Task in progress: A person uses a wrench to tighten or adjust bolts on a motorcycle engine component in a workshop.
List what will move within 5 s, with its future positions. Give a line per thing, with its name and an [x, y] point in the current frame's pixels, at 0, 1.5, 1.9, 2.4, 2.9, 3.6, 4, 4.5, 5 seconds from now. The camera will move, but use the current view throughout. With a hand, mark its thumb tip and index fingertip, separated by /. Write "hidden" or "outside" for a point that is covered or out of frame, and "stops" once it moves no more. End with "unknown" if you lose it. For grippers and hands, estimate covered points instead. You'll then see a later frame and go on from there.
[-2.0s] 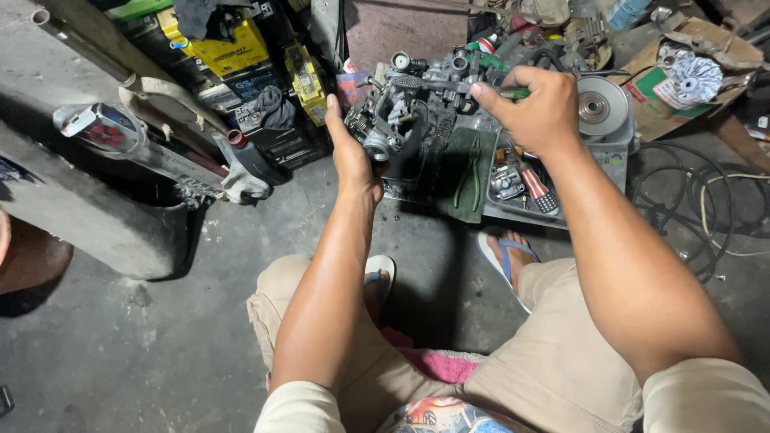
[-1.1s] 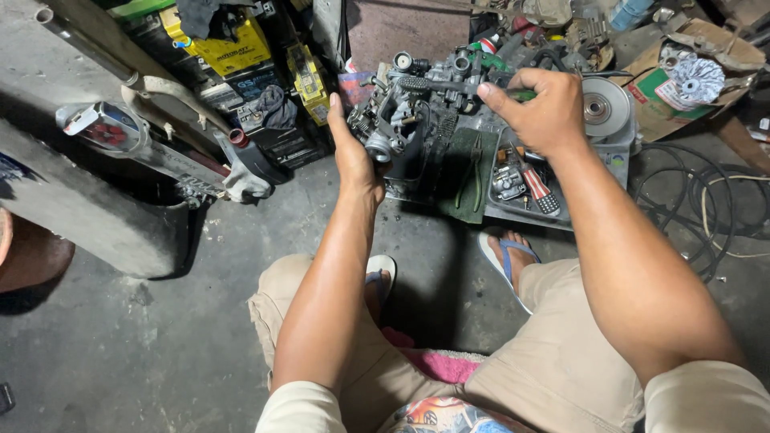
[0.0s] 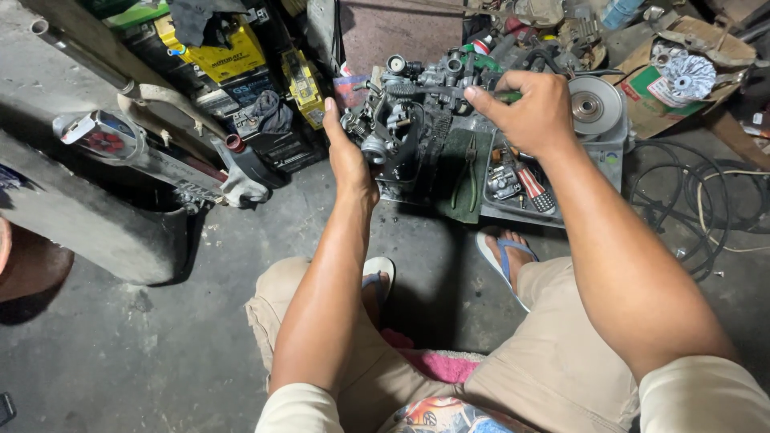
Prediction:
gray metal carburetor: [377, 126] [369, 122] [345, 125] [346, 122] [355, 124] [367, 122] [366, 124] [359, 116] [361, 117]
green-handled toothbrush-like tool: [452, 91] [442, 96] [426, 99] [446, 83] [446, 126] [444, 141] [441, 146] [454, 135] [455, 128]
left hand: [328, 104]/[356, 97] [345, 78]/[370, 106] [350, 99]/[351, 113] [359, 106]/[348, 120] [372, 112]/[347, 132] [388, 114]/[351, 131] [387, 114]/[350, 133] [364, 96]/[364, 113] [362, 113]/[356, 125]
right hand: [469, 90]/[499, 106] [455, 96]/[463, 107] [436, 99]/[445, 109] [454, 84]/[461, 92] [454, 130]/[456, 130] [449, 146]/[455, 154] [448, 148]/[456, 160] [458, 138]/[456, 139] [464, 128]/[464, 138]

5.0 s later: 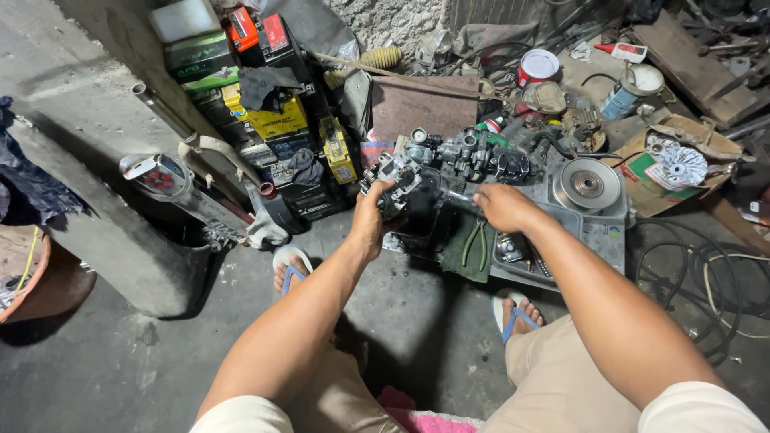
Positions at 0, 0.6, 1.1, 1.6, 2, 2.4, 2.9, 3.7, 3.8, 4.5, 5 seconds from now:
gray metal carburetor: [390, 183] [392, 171] [389, 174] [379, 171] [388, 181] [389, 182] [388, 179] [391, 181] [393, 180] [385, 175] [380, 169]
green-handled toothbrush-like tool: [469, 198] [467, 166] [469, 159] [460, 161] [464, 171] [460, 172] [460, 170] [461, 171] [457, 174] [466, 165] [474, 159]
left hand: [392, 180]/[384, 189] [393, 168]/[388, 179] [393, 172]/[383, 181] [396, 176]/[369, 179] [401, 189]/[377, 185] [405, 191]/[377, 187] [405, 187]/[372, 183] [409, 188]/[366, 169] [411, 190]/[370, 171] [401, 183]/[371, 177] [397, 176]/[368, 171]
right hand: [477, 199]/[477, 207] [475, 168]/[483, 185] [478, 162]/[479, 175] [472, 163]/[482, 164] [478, 171]/[489, 166] [475, 172]/[492, 163] [473, 172]/[490, 166] [473, 171]/[490, 165] [471, 175]/[485, 168] [478, 167]/[496, 160] [483, 161]/[501, 157]

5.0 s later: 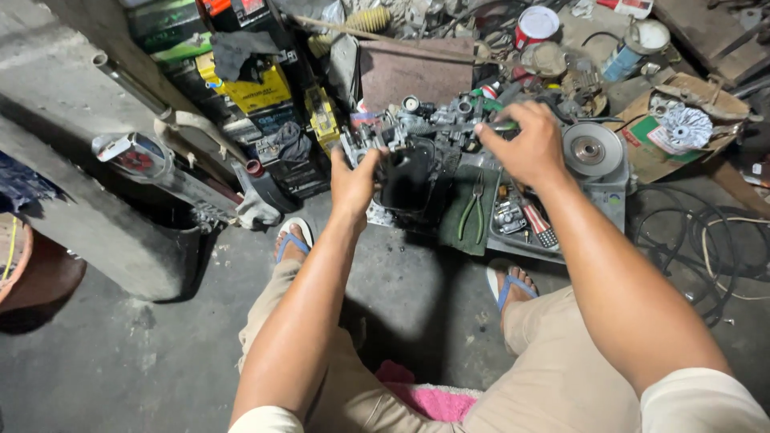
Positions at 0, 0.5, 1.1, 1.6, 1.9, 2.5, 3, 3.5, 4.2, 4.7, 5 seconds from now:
green-handled toothbrush-like tool: [469, 127] [451, 134] [458, 127] [461, 118] [466, 116] [474, 113] [448, 136] [449, 136] [474, 118] [451, 140] [452, 141]
left hand: [388, 149]/[357, 144] [392, 153]/[364, 136] [384, 147]/[379, 144] [378, 143]/[363, 145] [375, 141]/[356, 139] [373, 141]/[349, 138] [377, 142]/[362, 140] [367, 137]/[369, 147] [384, 144]/[355, 140] [403, 154]/[349, 131] [404, 155]/[352, 132]
right hand: [480, 129]/[499, 124] [465, 133]/[484, 128] [473, 126]/[491, 121] [472, 118]/[496, 115] [479, 117]/[501, 117] [489, 114]/[511, 114] [460, 135]/[485, 127] [461, 132]/[490, 125] [486, 118]/[506, 117] [464, 142]/[483, 139] [464, 143]/[481, 147]

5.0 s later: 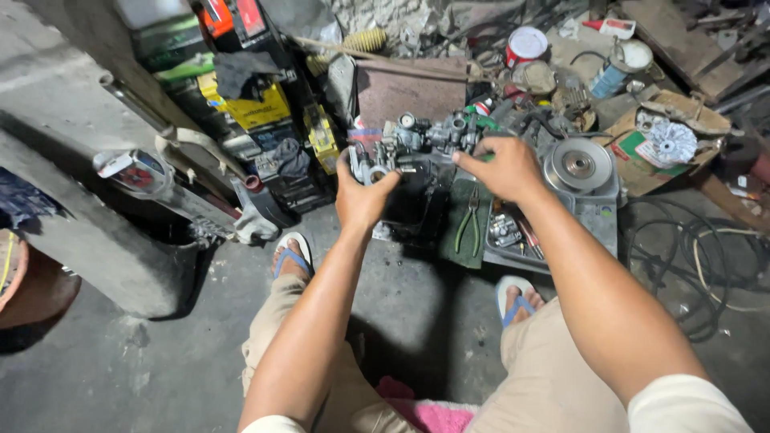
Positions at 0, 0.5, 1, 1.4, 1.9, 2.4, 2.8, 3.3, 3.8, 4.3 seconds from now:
gray metal carburetor: [375, 160] [385, 159] [388, 167] [385, 167] [391, 160] [358, 156] [368, 159] [376, 161] [373, 155] [387, 170]
green-handled toothbrush-like tool: [445, 158] [460, 151] [461, 169] [463, 172] [470, 170] [461, 148] [449, 162] [452, 162] [462, 154] [461, 156]
left hand: [399, 171]/[348, 149] [410, 174]/[365, 156] [413, 186]/[361, 143] [415, 184]/[361, 145] [417, 186]/[370, 142] [385, 169]/[345, 144] [396, 175]/[352, 142] [397, 175]/[350, 140] [378, 162]/[360, 154] [389, 168]/[380, 166]
right hand: [457, 159]/[474, 163] [470, 155]/[484, 141] [469, 173]/[485, 181] [475, 174]/[482, 173] [481, 173]/[493, 189] [479, 155]/[490, 153] [466, 163]/[482, 154] [463, 163]/[483, 153] [471, 154]/[492, 140] [473, 158]/[492, 146]

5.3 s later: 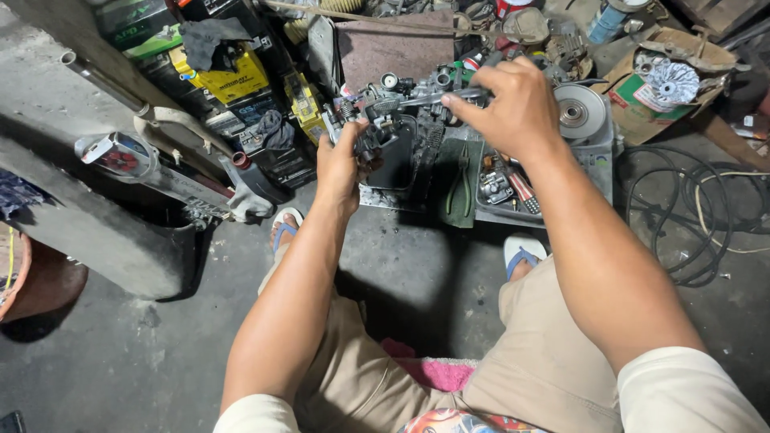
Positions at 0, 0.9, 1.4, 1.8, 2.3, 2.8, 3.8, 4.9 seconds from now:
gray metal carburetor: [359, 125] [362, 127] [369, 127] [370, 125] stops
green-handled toothbrush-like tool: [434, 100] [435, 93] [430, 102] [436, 99] [442, 90] [447, 94] stops
right hand: [445, 102]/[472, 84] [445, 95]/[466, 89] [439, 103]/[456, 102] [447, 100]/[463, 102] [450, 91]/[468, 94] [455, 95]/[471, 105] [459, 93]/[480, 94] [462, 93]/[479, 93]

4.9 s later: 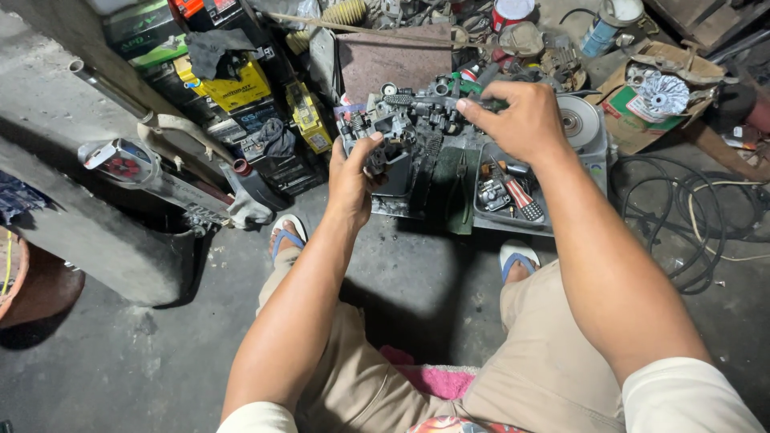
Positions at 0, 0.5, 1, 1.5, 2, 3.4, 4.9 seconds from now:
gray metal carburetor: [374, 132] [372, 131] [374, 132] [376, 134] [352, 125] [357, 117] [388, 127]
green-handled toothbrush-like tool: [448, 103] [450, 100] [446, 102] [445, 106] [448, 101] [439, 117] [448, 119]
left hand: [377, 136]/[342, 135] [375, 136]/[342, 133] [378, 138]/[342, 135] [378, 137]/[344, 133] [366, 131]/[342, 120] [377, 136]/[329, 90] [398, 157]/[368, 97]
right hand: [460, 104]/[477, 104] [462, 101]/[479, 98] [458, 105]/[475, 102] [455, 107]/[469, 106] [457, 102]/[476, 115] [448, 122]/[453, 125] [458, 119]/[466, 113]

